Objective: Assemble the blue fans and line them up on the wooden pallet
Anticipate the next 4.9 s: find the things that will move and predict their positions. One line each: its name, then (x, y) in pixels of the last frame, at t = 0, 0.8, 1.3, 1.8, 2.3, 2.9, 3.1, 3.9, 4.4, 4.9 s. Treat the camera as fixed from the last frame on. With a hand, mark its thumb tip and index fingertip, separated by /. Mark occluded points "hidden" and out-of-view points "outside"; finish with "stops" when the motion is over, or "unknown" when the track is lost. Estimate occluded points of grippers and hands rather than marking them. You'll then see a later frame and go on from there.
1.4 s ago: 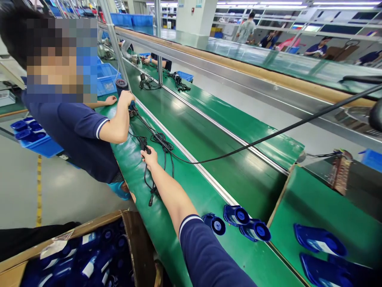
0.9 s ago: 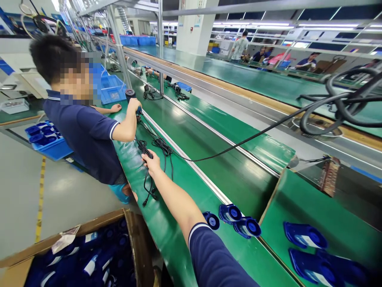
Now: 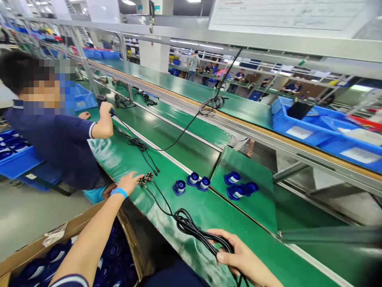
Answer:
bundle of black power cords: (200, 235) outside outside outside outside outside stops
copper-wound stator ring: (149, 177) (200, 200) (261, 233) (263, 242) (219, 228) (217, 227) (235, 224) (228, 228) (237, 224) (237, 221)
copper-wound stator ring: (143, 182) (196, 211) (267, 255) (269, 262) (218, 236) (216, 235) (216, 235) (216, 235) (216, 235) (222, 240)
blue plastic fan housing: (204, 184) (204, 184) (204, 184) (204, 184) (204, 184) (207, 187) (215, 209) (225, 229) (235, 224) (236, 223)
blue plastic fan housing: (180, 187) (180, 187) (180, 187) (180, 187) (180, 187) (180, 187) (180, 187) (180, 187) (184, 191) (202, 226)
left hand: (136, 183)/(141, 177) (189, 206)/(194, 204) (245, 238)/(245, 234) (250, 249)/(250, 244) (214, 235)/(215, 229) (209, 190)/(211, 183) (217, 214)/(218, 202) (216, 220)/(214, 201) (184, 195)/(184, 185) (205, 232)/(202, 216)
right hand: (217, 256)/(207, 232) outside outside outside outside (217, 235)/(213, 230) (234, 232)/(229, 227) (223, 234)/(228, 220) (233, 227)/(239, 217) (214, 246)/(217, 230)

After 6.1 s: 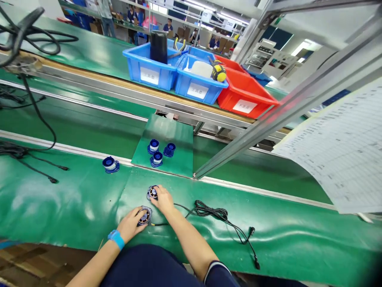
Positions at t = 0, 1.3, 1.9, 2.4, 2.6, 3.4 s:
right hand: (152, 201)/(154, 189) outside unknown

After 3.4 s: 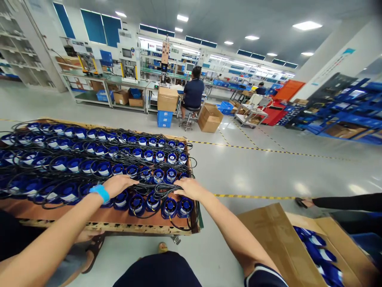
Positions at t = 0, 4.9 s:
cart with wooden pallet of blue fans: (98, 174) outside
right hand: (176, 192)/(175, 187) (37, 100)/(42, 102)

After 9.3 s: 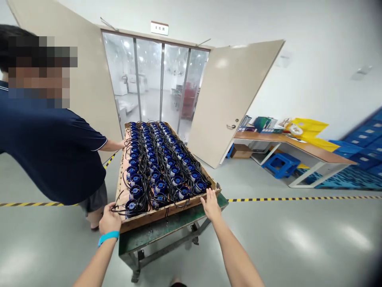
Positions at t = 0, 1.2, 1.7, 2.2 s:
cart with wooden pallet of blue fans: (158, 163) (157, 163) (161, 161) (167, 158)
left hand: (113, 211)/(114, 204) (110, 208)/(110, 202) (116, 204)/(115, 199) (121, 203)/(120, 197)

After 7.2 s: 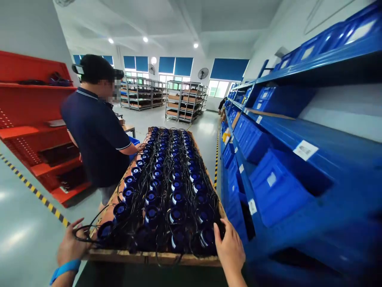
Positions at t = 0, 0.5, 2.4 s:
cart with wooden pallet of blue fans: (167, 182) (175, 157) (177, 126)
right hand: (216, 226)/(222, 220) (212, 185)/(216, 184) (196, 135)/(197, 137)

